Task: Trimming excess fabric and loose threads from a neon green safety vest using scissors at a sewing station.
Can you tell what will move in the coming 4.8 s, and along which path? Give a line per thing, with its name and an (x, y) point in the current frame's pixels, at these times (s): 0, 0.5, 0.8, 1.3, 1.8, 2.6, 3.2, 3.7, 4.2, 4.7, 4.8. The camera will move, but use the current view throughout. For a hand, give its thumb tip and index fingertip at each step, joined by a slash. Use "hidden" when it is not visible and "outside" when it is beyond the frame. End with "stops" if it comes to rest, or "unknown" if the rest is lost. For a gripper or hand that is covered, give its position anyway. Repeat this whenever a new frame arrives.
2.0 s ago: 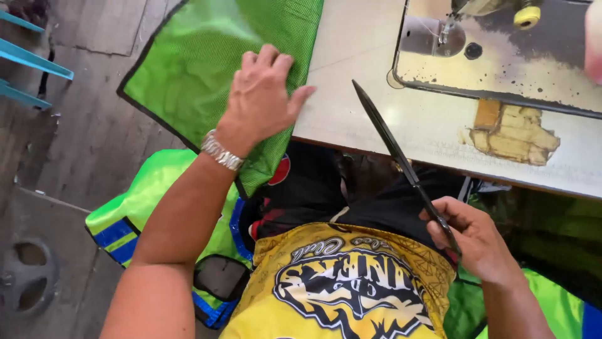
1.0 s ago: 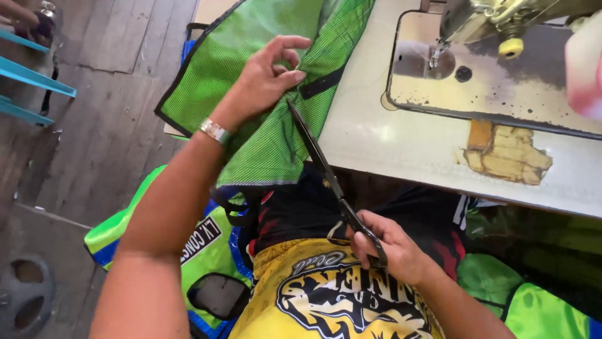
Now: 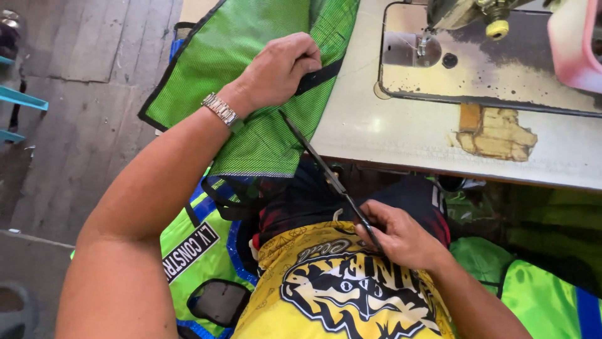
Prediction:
neon green safety vest: (254, 80) (257, 81) (255, 81) (260, 85) (258, 84) (257, 82) (251, 89) (272, 102) stops
large black tailor scissors: (334, 181) (357, 159) (351, 151) (349, 153) (347, 159) (536, 120) (528, 107) (362, 179) (348, 171) (347, 170) (349, 176)
left hand: (315, 58)/(312, 67) (309, 58)/(306, 65) (309, 59)/(306, 67) (298, 47)/(301, 58) (299, 93)/(289, 94) (292, 100)/(280, 83) (265, 101)/(273, 94) (307, 116)/(310, 114) (303, 126)/(303, 128) (307, 131)/(312, 133) (306, 131)/(312, 131)
right hand: (356, 226)/(364, 233) (398, 200)/(375, 214) (393, 193)/(370, 204) (388, 190)/(369, 204) (386, 200)/(369, 213) (549, 179)/(565, 159) (505, 98)/(522, 93) (360, 168)/(348, 166) (331, 163)/(332, 164) (333, 160)/(332, 163) (336, 167)/(334, 171)

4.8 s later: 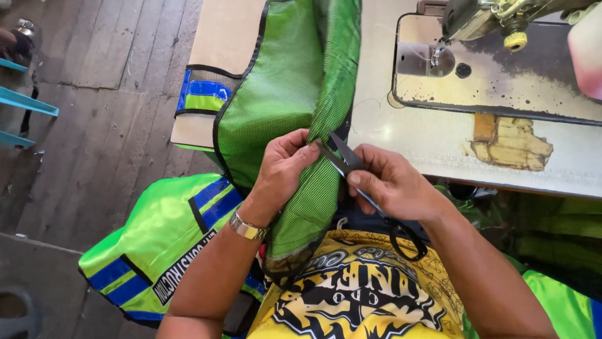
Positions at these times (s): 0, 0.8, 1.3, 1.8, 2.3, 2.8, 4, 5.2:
neon green safety vest: (290, 111) (290, 115) (285, 120) (288, 107) (261, 94) (260, 86) (255, 104) (297, 133)
large black tailor scissors: (365, 186) (372, 184) (394, 169) (447, 163) (515, 144) (576, 97) stops
left hand: (321, 141)/(327, 141) (326, 148)/(328, 149) (327, 157)/(330, 157) (273, 163)/(276, 153) (227, 67)/(217, 74) (240, 80)/(236, 67) (201, 21)/(163, 27) (331, 113)/(298, 118)
right hand: (350, 177)/(348, 181) (356, 169)/(354, 177) (358, 180)/(378, 155) (414, 151)/(418, 156) (462, 119)/(470, 123) (476, 80)/(492, 45) (465, 104)/(451, 113) (468, 115)/(463, 106)

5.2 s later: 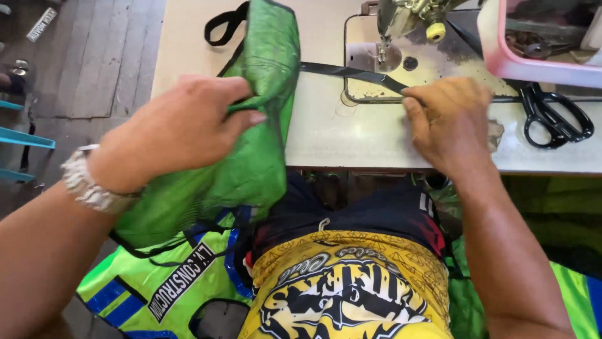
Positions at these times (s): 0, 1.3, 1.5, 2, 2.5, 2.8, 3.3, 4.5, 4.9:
neon green safety vest: (240, 141) (291, 137) (293, 145) (344, 144) (347, 133) (341, 133) (333, 130) stops
left hand: (263, 119)/(233, 127) (259, 74)/(263, 67) (256, 89)/(265, 76) (240, 130)/(248, 98) (268, 109)/(265, 83) (274, 114)/(276, 81) (276, 118)/(280, 86) stops
right hand: (404, 107)/(401, 99) (274, 168)/(238, 135) (298, 138)/(299, 133) (467, 160)/(455, 144) unknown

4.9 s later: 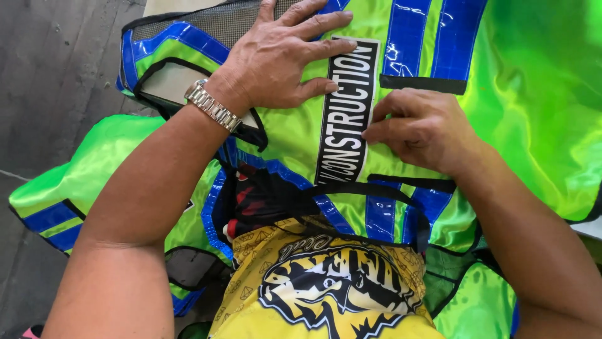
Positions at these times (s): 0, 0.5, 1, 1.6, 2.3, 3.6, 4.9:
left hand: (335, 83)/(354, 42) (337, 84)/(355, 43) (337, 86)/(353, 44) (339, 86)/(357, 40) (338, 85)/(356, 40) (337, 85)/(355, 42) (331, 64)/(356, 39)
right hand: (369, 132)/(362, 140) (422, 91)/(418, 99) (364, 112)/(364, 80) (389, 75)/(392, 84) (405, 100)/(402, 101) (375, 95)/(384, 99) (381, 119)/(387, 119)

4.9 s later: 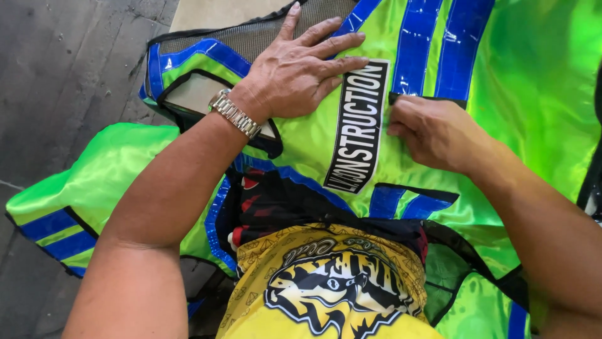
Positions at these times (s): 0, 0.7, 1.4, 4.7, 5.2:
right hand: (390, 128)/(396, 129) (392, 98)/(402, 103) (405, 85)/(419, 89) (422, 203)/(420, 197) (361, 146)/(373, 156)

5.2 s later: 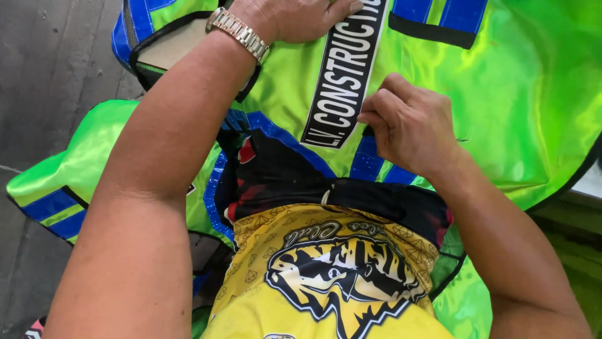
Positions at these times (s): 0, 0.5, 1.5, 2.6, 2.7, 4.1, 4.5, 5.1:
neon green safety vest: hidden (414, 92) (421, 113) (423, 114) (423, 114) (428, 116) (432, 115) (427, 112)
large black tailor scissors: hidden hidden hidden (409, 224) (407, 223) (411, 209) (400, 214) (388, 202)
right hand: (356, 105)/(370, 115) (445, 193)/(438, 173) unknown

